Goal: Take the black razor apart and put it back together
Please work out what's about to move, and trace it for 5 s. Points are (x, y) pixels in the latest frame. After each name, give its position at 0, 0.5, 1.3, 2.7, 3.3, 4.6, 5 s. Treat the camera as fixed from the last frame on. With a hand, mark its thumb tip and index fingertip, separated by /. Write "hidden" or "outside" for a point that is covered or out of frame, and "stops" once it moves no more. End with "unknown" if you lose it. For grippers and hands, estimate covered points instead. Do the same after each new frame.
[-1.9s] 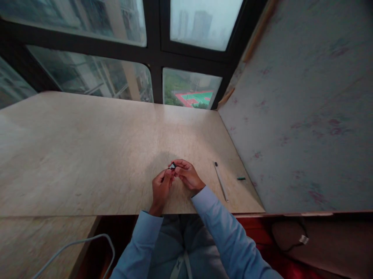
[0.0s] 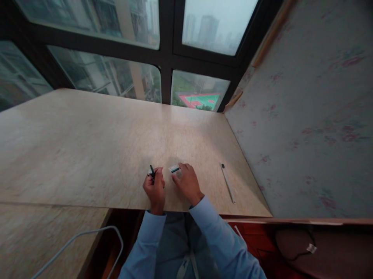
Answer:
black and silver razor handle: (152, 177) (141, 172) (140, 170) (140, 172) (141, 172) (140, 171) (143, 176)
black and green razor cartridge: (152, 169) (142, 163) (142, 161) (143, 163) (143, 163) (145, 161) (147, 161)
green razor cartridge with clear cover: (175, 169) (155, 170) stops
white toothbrush with dark bristles: (228, 183) (228, 183) (229, 181) (166, 177) (159, 176) stops
left hand: (160, 169)/(161, 169) (145, 174)/(145, 167) (142, 169)/(142, 167) (141, 171)/(141, 168) (142, 171)/(141, 168) (141, 169)/(139, 166) (163, 180)/(165, 176)
right hand: (174, 174)/(175, 165) (151, 174)/(156, 164) (228, 181)/(229, 182) (165, 172)/(167, 171) (161, 172)/(160, 174) (197, 189)/(192, 188) (212, 184)/(206, 186)

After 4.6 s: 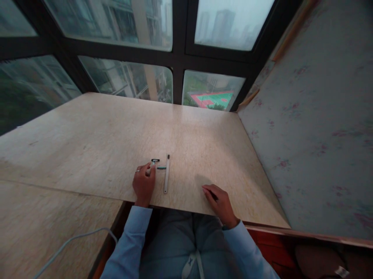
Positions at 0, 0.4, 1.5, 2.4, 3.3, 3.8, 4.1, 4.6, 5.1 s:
black and silver razor handle: (152, 168) (154, 173) (154, 173) (154, 173) (149, 169) (198, 178) (217, 183) (212, 183) (208, 181)
black and green razor cartridge: (156, 160) (158, 160) (158, 160) (158, 160) (154, 158) (195, 156) (215, 163) (215, 164) (213, 165)
left hand: (152, 166)/(150, 164) (172, 178)/(174, 175) (200, 185)/(203, 184) (199, 185)/(202, 184) (151, 170)/(148, 165) (195, 172)/(193, 166) (215, 177)/(213, 170) (212, 178)/(210, 170) (212, 177)/(209, 173)
right hand: (206, 191)/(201, 189) (221, 187)/(215, 188) (235, 189)/(230, 189) (235, 189)/(230, 189) (233, 189)/(230, 189) (235, 188)/(229, 189) (235, 188)/(229, 189) (235, 187)/(230, 188) (238, 185)/(233, 187)

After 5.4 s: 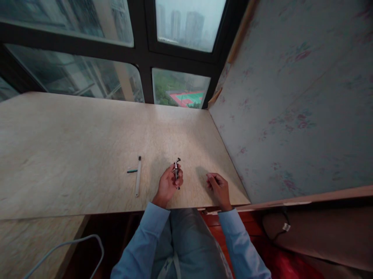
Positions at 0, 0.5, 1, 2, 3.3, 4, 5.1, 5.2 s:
black and silver razor handle: (177, 174) (176, 173) (177, 174) (178, 174) (179, 175) (180, 176) (187, 181) (187, 181)
black and green razor cartridge: (179, 160) (179, 160) (181, 161) (182, 162) (185, 167) (186, 167) (194, 173) (195, 173)
left hand: (175, 166)/(179, 168) (175, 166)/(180, 170) (176, 167)/(181, 171) (178, 167)/(182, 171) (179, 170)/(181, 175) (180, 169)/(182, 175) (188, 173)/(191, 182) (189, 173)/(191, 183)
right hand: (209, 175)/(207, 178) (211, 175)/(208, 177) (211, 175)/(209, 177) (211, 176)/(208, 177) (184, 172)/(184, 164) (185, 172)/(185, 164) (194, 179)/(194, 169) (195, 179)/(194, 169)

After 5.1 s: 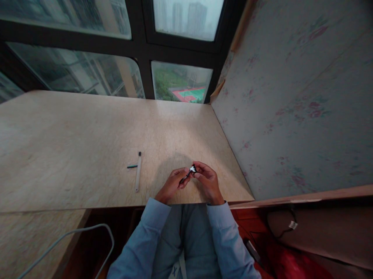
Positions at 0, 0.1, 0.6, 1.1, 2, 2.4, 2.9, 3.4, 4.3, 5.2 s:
black and silver razor handle: (186, 177) (187, 177) (187, 178) (187, 178) (203, 172) (213, 169) stops
black and green razor cartridge: (195, 168) (195, 168) (196, 170) (197, 169) (222, 176) (225, 176) (221, 176) (197, 174) hidden hidden
white toothbrush with dark bristles: (138, 172) (138, 172) (138, 172) (138, 172) (138, 172) (138, 172) (138, 172) (138, 172) (138, 172) (147, 166)
left hand: (188, 168)/(191, 178) (189, 169)/(191, 178) (190, 170)/(192, 179) (189, 169)/(191, 179) (208, 161)/(205, 165) (215, 159)/(215, 164) (215, 158)/(212, 162) (196, 181)/(197, 171) (173, 175)/(175, 172) (175, 177)/(174, 175)
right hand: (194, 174)/(194, 164) (195, 175)/(194, 164) (196, 176)/(195, 165) (196, 176)/(197, 164) (221, 181)/(222, 172) (226, 180)/(224, 172) (220, 180)/(220, 171) (197, 178)/(198, 169) (132, 172)/(137, 162) (146, 165)/(146, 153)

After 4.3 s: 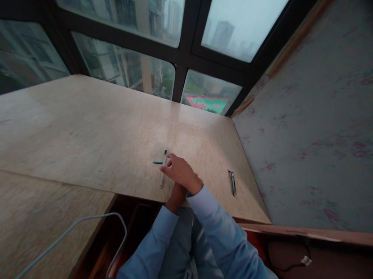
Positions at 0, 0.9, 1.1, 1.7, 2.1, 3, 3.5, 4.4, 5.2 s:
black and green razor cartridge: hidden hidden hidden (210, 177) (208, 177) (200, 175) stops
white toothbrush with dark bristles: (163, 169) (176, 164) (195, 162) (221, 180) (217, 181) (212, 187) (208, 189) stops
left hand: (195, 178)/(197, 176) (197, 181)/(196, 178) (197, 178)/(196, 175) (208, 176)/(208, 174) (209, 179)/(209, 175) (196, 173)/(200, 172) stops
right hand: (163, 167)/(166, 158) (176, 163)/(176, 151) (194, 168)/(192, 156) (215, 183)/(211, 178) (212, 181)/(208, 177) (216, 188)/(205, 189) (211, 189)/(201, 198) stops

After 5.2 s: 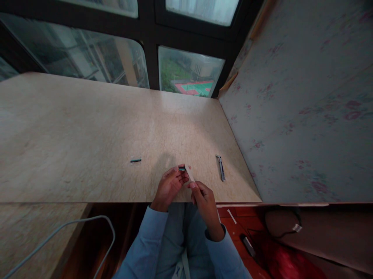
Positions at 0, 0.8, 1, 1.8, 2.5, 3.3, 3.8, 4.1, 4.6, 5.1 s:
black and green razor cartridge: (182, 168) (183, 170) (183, 169) (183, 169) (184, 170) (185, 171) (192, 173) stops
white toothbrush with dark bristles: (194, 182) (194, 183) (196, 182) (195, 182) (196, 182) (197, 182) (206, 180) (205, 179) (206, 177) (206, 176)
left hand: (178, 168)/(183, 167) (180, 169)/(184, 168) (179, 169)/(183, 167) (179, 170)/(182, 168) (180, 170)/(184, 167) (182, 172)/(184, 167) (192, 178)/(189, 169) (192, 180)/(187, 169) (195, 183)/(192, 172) (187, 175)/(187, 167)
right hand: (193, 183)/(186, 189) (193, 183)/(187, 190) (194, 182)/(190, 191) (194, 183)/(189, 188) (195, 183)/(189, 186) (195, 183)/(188, 187) (199, 181)/(195, 179) (198, 177)/(195, 186) (196, 176)/(194, 180) (197, 175)/(195, 179)

